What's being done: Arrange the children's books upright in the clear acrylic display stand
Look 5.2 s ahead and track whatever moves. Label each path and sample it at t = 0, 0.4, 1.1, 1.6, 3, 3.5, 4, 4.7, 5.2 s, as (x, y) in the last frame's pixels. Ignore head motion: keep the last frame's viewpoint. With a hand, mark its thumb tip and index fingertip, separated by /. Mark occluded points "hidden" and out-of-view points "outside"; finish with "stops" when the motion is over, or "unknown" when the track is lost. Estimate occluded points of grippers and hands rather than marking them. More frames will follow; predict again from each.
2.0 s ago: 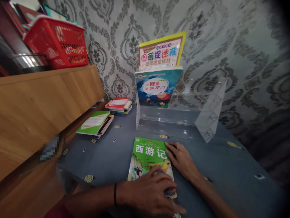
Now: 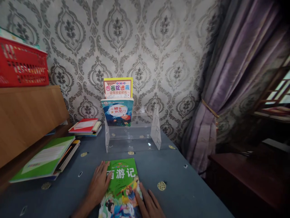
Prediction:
green Journey to the West book: (121, 188) (121, 186) (121, 185) (116, 162) (117, 102) (117, 102) (119, 110) stops
left hand: (109, 172)/(110, 163) (108, 169)/(106, 160) (107, 170)/(108, 170) unknown
right hand: (140, 206)/(134, 192) (138, 211)/(135, 192) (138, 199)/(138, 175) (129, 157)/(126, 157) unknown

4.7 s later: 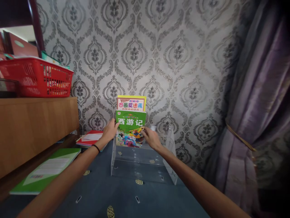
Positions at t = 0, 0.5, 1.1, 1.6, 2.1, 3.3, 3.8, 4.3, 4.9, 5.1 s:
green Journey to the West book: (130, 129) (130, 129) (130, 131) (131, 130) (130, 130) (171, 98) (173, 102) (168, 107) (165, 110) (164, 111)
left hand: (118, 123)/(117, 124) (117, 123)/(117, 125) (117, 121)/(115, 110) (119, 121)/(116, 110) (119, 122)/(115, 115) (156, 89)/(154, 86) (161, 93)/(158, 91) (157, 100)/(156, 99) (154, 103)/(152, 103) (152, 102)/(151, 100)
right hand: (141, 131)/(140, 131) (141, 131)/(140, 131) (145, 128)/(145, 117) (143, 128)/(144, 122) (141, 128)/(144, 127) (186, 96)/(189, 95) (189, 100)/(192, 100) (181, 107)/(185, 106) (177, 110)/(181, 110) (175, 109)/(180, 109)

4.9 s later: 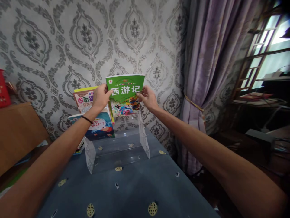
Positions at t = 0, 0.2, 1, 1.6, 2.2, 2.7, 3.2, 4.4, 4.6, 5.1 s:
green Journey to the West book: (125, 96) (125, 97) (125, 102) (124, 104) stops
left hand: (113, 91)/(111, 91) (111, 91)/(109, 89) (112, 95)/(110, 93) (108, 96)/(108, 90) (107, 95)/(108, 91) (106, 96)/(108, 92) (97, 91)/(99, 86) (79, 121)/(78, 117) (83, 121)/(82, 122) (82, 121)/(77, 117)
right hand: (135, 93)/(140, 92) (134, 93)/(139, 92) (133, 98)/(138, 96) (134, 99)/(136, 98) (133, 98)/(136, 98) (135, 97)/(136, 99) (140, 99)/(140, 100) (111, 132)/(110, 122) stops

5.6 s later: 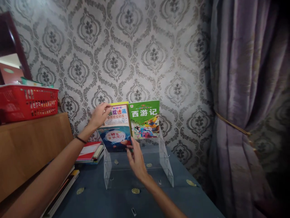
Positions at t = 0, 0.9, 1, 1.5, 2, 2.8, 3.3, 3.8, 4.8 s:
left hand: (111, 108)/(112, 108) (117, 105)/(117, 108) (117, 105)/(117, 108) (118, 105)/(118, 106) (118, 101)/(117, 106) (92, 104)/(98, 106) (101, 105)/(104, 109) (106, 110)/(107, 108) (101, 106)/(105, 110)
right hand: (129, 150)/(130, 137) (136, 187)/(128, 175) (136, 187)/(128, 176) stops

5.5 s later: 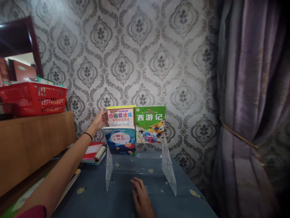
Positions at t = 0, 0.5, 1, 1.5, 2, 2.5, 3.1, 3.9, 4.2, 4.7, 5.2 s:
blue carp storybook: (120, 141) (120, 141) (120, 141) (120, 139) (121, 137) (121, 138) (122, 137) (121, 137) (121, 137) (121, 137) (125, 137)
left hand: (102, 108)/(108, 113) (94, 126)/(100, 130) (100, 150)/(101, 149) (109, 137)/(107, 142) (109, 134)/(107, 138) (109, 139)/(108, 138) (109, 141)/(108, 140) (110, 139)/(108, 140) (109, 139)/(108, 140) (110, 139)/(107, 140) (115, 140)/(112, 141)
right hand: (136, 189)/(130, 181) (136, 189)/(129, 181) (135, 188)/(129, 179) (132, 141)/(131, 141) (131, 138)/(133, 142) (134, 142)/(134, 141) (134, 144)/(134, 142) (133, 140)/(133, 139) (130, 145)/(132, 149) (134, 143)/(133, 141) (140, 142)/(138, 141)

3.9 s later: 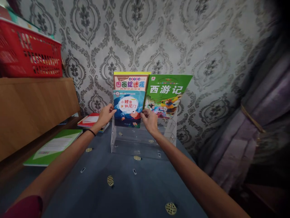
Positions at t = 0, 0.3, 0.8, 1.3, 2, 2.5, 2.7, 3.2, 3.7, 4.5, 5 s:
blue carp storybook: (128, 109) (128, 109) (128, 109) (134, 109) (160, 111) (159, 111) (159, 112) (157, 111) (144, 111) (128, 109) (130, 111)
left hand: (116, 110)/(114, 111) (115, 110)/(114, 111) (116, 110)/(113, 111) (123, 111)/(119, 113) (145, 113)/(142, 115) (144, 113)/(141, 114) (144, 113)/(141, 115) (141, 112)/(138, 114) (130, 111)/(127, 113) (115, 108)/(114, 109) (115, 117)/(113, 111)
right hand: (141, 113)/(140, 112) (137, 118)/(139, 122) (142, 116)/(140, 114) (148, 116)/(146, 114) (172, 118)/(170, 117) (171, 118)/(169, 117) (172, 119)/(170, 118) (169, 118)/(167, 116) (156, 117)/(155, 117) (141, 115)/(140, 115) (140, 117)/(140, 117)

